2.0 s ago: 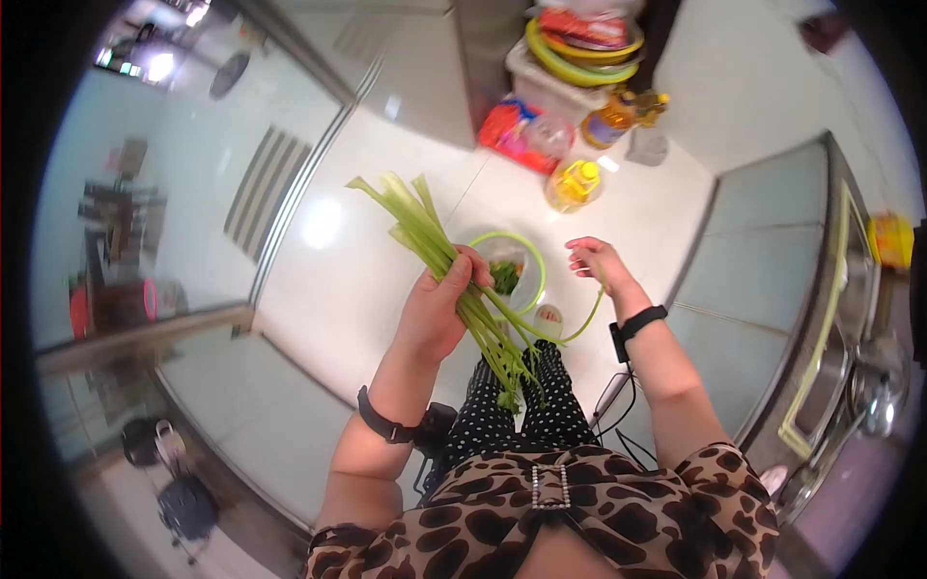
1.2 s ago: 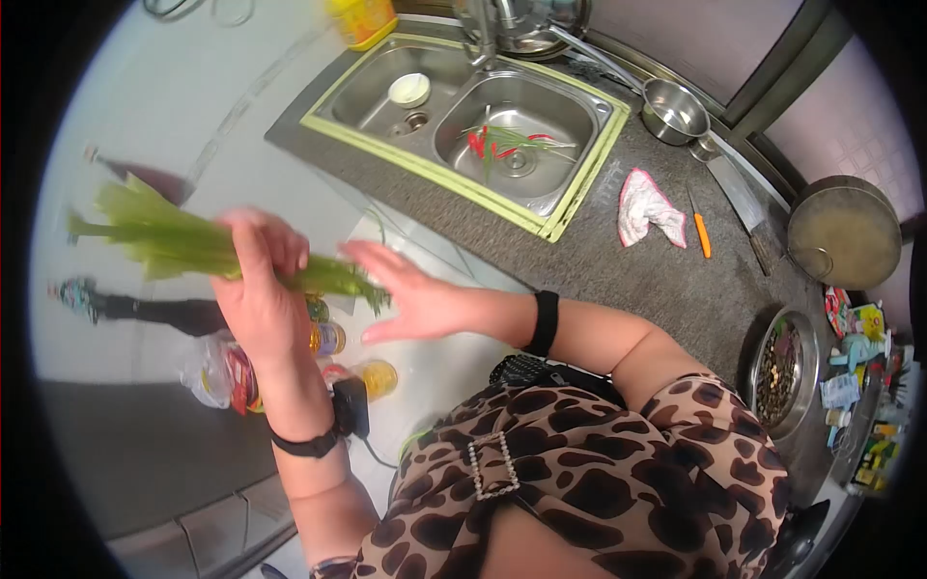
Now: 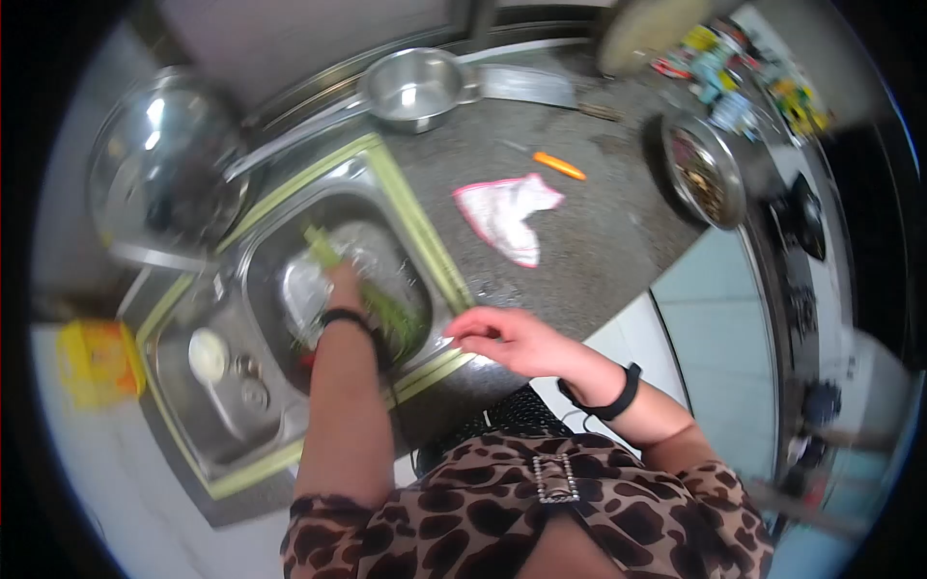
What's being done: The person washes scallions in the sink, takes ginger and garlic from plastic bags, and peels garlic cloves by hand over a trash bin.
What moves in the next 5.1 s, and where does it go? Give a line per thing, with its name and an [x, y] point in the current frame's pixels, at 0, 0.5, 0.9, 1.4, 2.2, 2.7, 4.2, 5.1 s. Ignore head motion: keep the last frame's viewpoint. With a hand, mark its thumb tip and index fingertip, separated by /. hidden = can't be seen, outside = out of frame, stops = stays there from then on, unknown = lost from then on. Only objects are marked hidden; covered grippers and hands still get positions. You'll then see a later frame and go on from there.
white cloth with pink trim: [505, 211] [505, 211] [505, 211] [505, 211] [542, 256] [635, 321] hidden hidden
clear plastic bag: [501, 536] [501, 536] [501, 536] [501, 536] [501, 536] [501, 536] [525, 547] [519, 560]
pink plastic bag: hidden hidden hidden hidden hidden hidden [541, 545] [523, 518]
left hand: [346, 254]/[331, 261] [378, 269]/[374, 272] [348, 334]/[329, 320] [433, 415]/[399, 397] [549, 263]/[521, 253] [593, 495]/[580, 486] [552, 537]/[551, 533] [530, 520]/[527, 519]
right hand: [463, 344]/[451, 334] [412, 340]/[401, 328] [392, 334]/[362, 318] [432, 254]/[408, 212] [542, 240]/[534, 232] [530, 436]/[516, 464] [524, 550]/[526, 549] [517, 501]/[521, 501]

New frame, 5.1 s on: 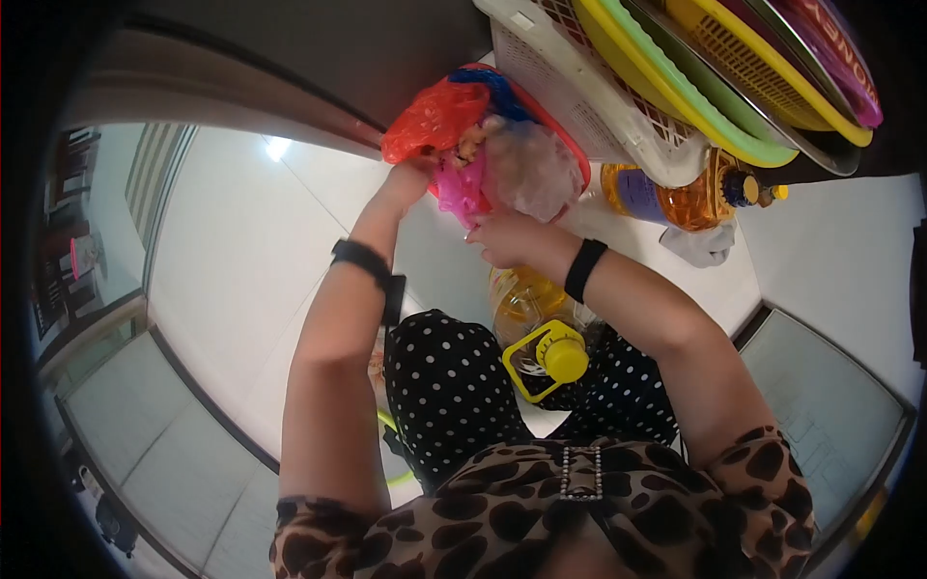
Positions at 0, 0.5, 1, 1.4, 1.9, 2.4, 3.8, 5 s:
piece of ginger root: hidden [444, 141] [434, 133] [413, 122] [403, 141] hidden [493, 235] [491, 232]
clear plastic bag: [530, 169] [530, 169] [530, 169] [530, 169] [535, 185] [535, 181] [540, 184] [545, 191]
pink plastic bag: [462, 188] [462, 185] [461, 183] [466, 163] stops
left hand: [434, 169]/[439, 161] [434, 151]/[428, 134] [416, 139]/[419, 129] [379, 147]/[397, 117] [356, 128]/[383, 109] [521, 188]/[507, 170] [510, 187]/[514, 191] [509, 184]/[502, 181]
right hand: [488, 254]/[472, 240] [495, 244]/[482, 235] [482, 203]/[471, 198] [446, 131]/[435, 109] [525, 189]/[512, 171] [535, 151]/[527, 137] [506, 207]/[501, 196] [512, 189]/[504, 183]

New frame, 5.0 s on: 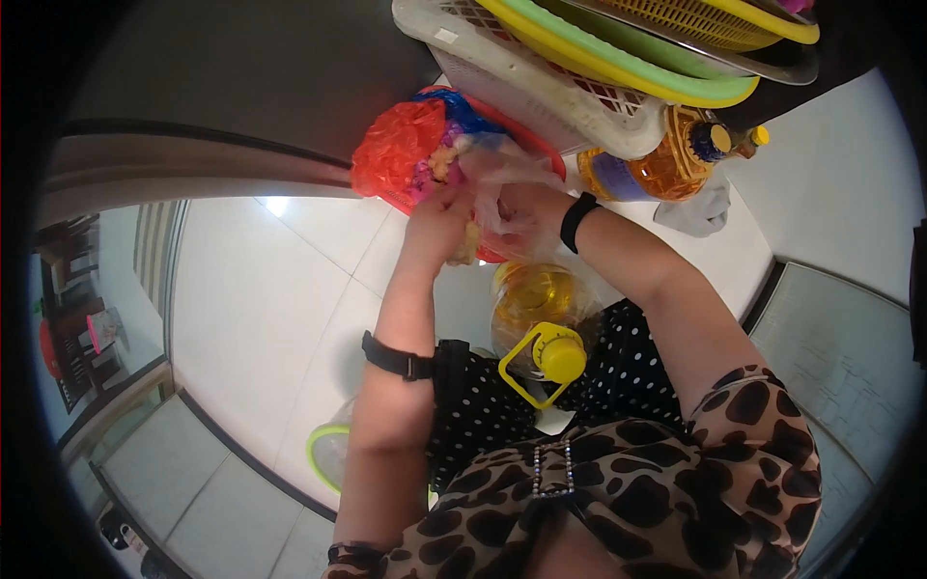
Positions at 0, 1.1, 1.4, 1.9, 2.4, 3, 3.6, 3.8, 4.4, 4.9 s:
piece of ginger root: [466, 243] [475, 261] [484, 274] [478, 268] [471, 262] [445, 251] [477, 251] [491, 243] [500, 240] [497, 236]
garlic bulb: hidden [492, 183] [493, 193] [495, 209] [475, 179] [450, 172] [478, 162] [476, 157] [474, 156] [477, 149]
clear plastic bag: [505, 191] [510, 253] stops
left hand: [471, 193]/[468, 192] [500, 199]/[493, 147] [513, 211]/[505, 167] [511, 227]/[506, 183] [492, 200]/[476, 142] [448, 180]/[446, 133] [483, 179]/[481, 150] [475, 171]/[481, 149] [474, 173]/[479, 151] [469, 167]/[464, 147]
right hand: [486, 199]/[479, 195] [505, 181]/[483, 168] [506, 183]/[487, 173] [508, 208]/[492, 197] [509, 171]/[489, 162] [528, 157]/[499, 150] [481, 175]/[483, 159] [483, 163]/[481, 160] [490, 158]/[491, 163] [498, 153]/[499, 154]

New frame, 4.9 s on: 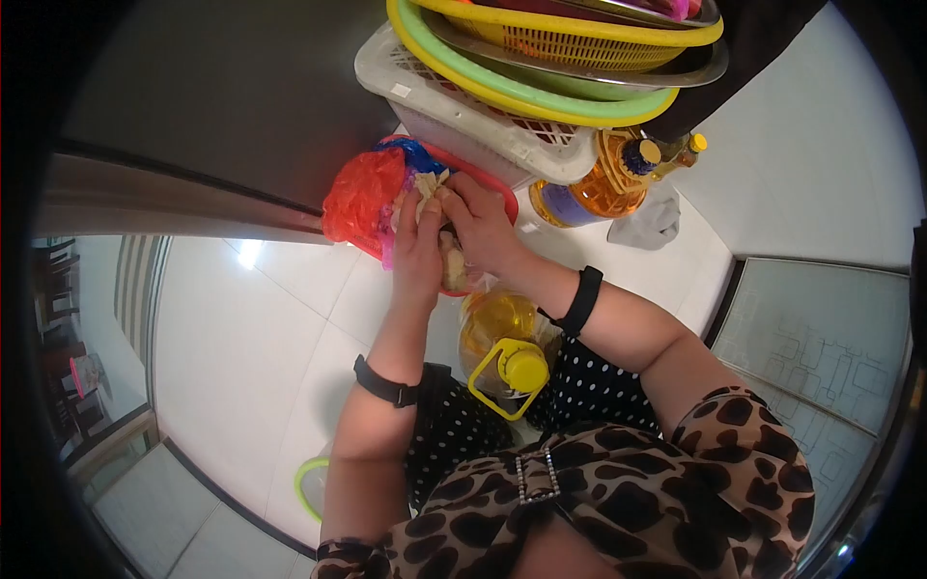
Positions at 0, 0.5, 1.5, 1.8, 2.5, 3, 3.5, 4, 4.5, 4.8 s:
piece of ginger root: [453, 265] [451, 269] [437, 270] [401, 262] [426, 263] [439, 267] [391, 330] hidden hidden hidden
garlic bulb: [430, 190] [433, 195] [454, 187] [456, 192] [474, 196] [476, 199] [483, 255] hidden hidden hidden
clear plastic bag: [450, 262] [450, 262] [450, 262] [450, 262] [453, 239] [456, 238] [434, 244] [434, 244] hidden hidden
left hand: [424, 205]/[420, 189] [421, 200]/[427, 192] [403, 197]/[437, 178] [369, 194]/[413, 177] [424, 215]/[442, 221] [438, 227]/[448, 227] [372, 283]/[396, 275] unknown
right hand: [447, 191]/[449, 192] [439, 197]/[434, 195] [466, 166]/[441, 180] [467, 162]/[435, 179] [479, 161]/[452, 174] [478, 165]/[455, 180] [473, 215]/[460, 234] unknown

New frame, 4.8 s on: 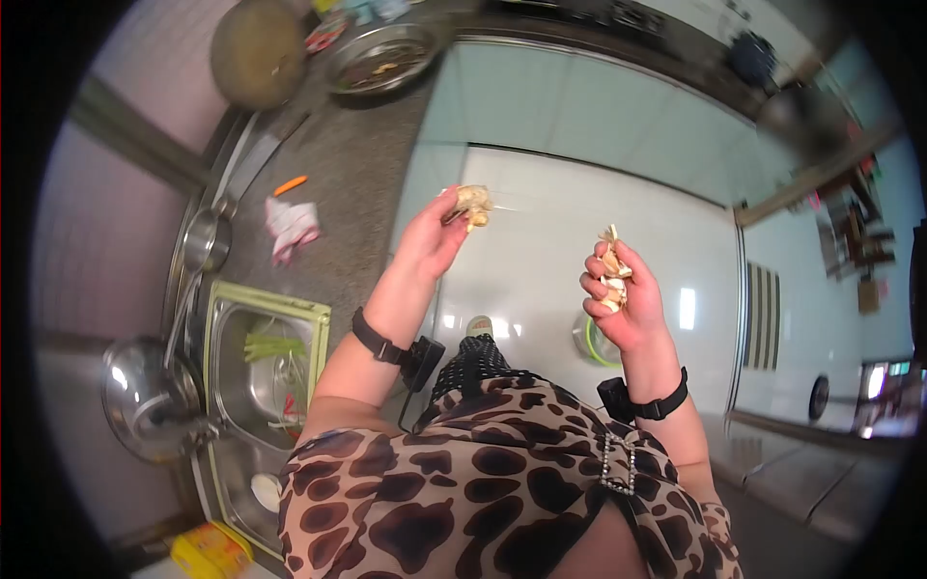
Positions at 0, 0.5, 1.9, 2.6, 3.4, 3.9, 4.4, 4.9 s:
piece of ginger root: [472, 204] [456, 259] hidden hidden [486, 307] stops
garlic bulb: [613, 274] [677, 268] [447, 239] [435, 233] [413, 350] [428, 364] [414, 378] [411, 351]
left hand: [451, 192]/[462, 186] [457, 263]/[437, 247] [434, 251]/[422, 241] [445, 231]/[433, 229] [415, 348]/[411, 340] [433, 358]/[415, 359] [402, 383]/[405, 367] [390, 365]/[411, 351]
right hand: [620, 243]/[603, 252] [672, 233]/[661, 255] [425, 218]/[420, 246] [451, 192]/[427, 198] [407, 283]/[386, 281] [419, 327]/[422, 322] [417, 359]/[426, 348] [412, 329]/[416, 330]

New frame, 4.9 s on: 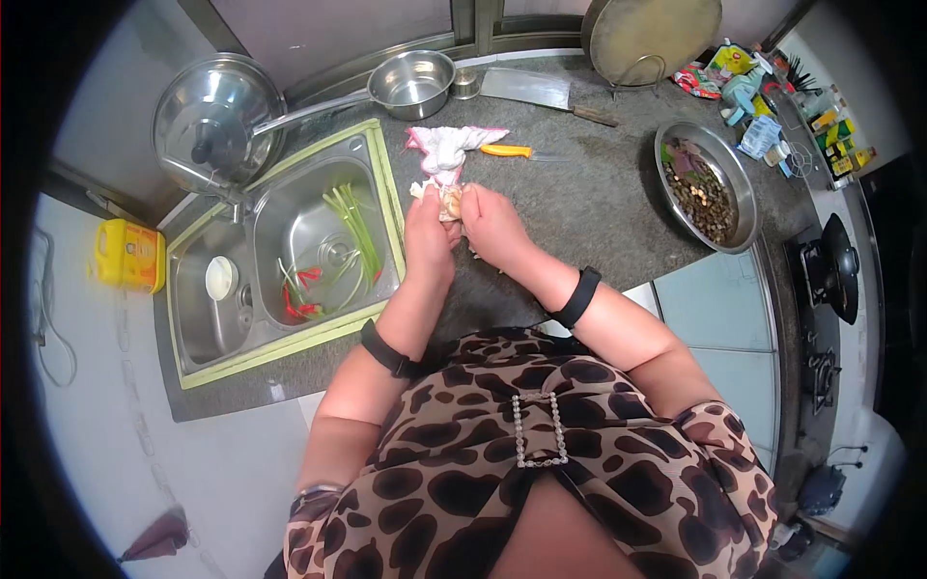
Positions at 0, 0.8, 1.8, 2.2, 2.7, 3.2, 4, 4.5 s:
garlic bulb: [448, 201] [458, 192] [490, 165] [460, 195] [452, 191] [435, 183] stops
left hand: [431, 188]/[449, 198] [453, 196]/[448, 162] [484, 208]/[479, 188] [445, 173]/[461, 160] [433, 175]/[463, 171] [410, 164]/[441, 169] [411, 176]/[437, 162] [414, 174]/[446, 164]
right hand: [466, 192]/[464, 203] [464, 174]/[445, 193] [504, 150]/[494, 160] [463, 175]/[469, 187] [463, 173]/[451, 179] [479, 150]/[480, 174] [449, 182]/[447, 194] [460, 178]/[463, 185]

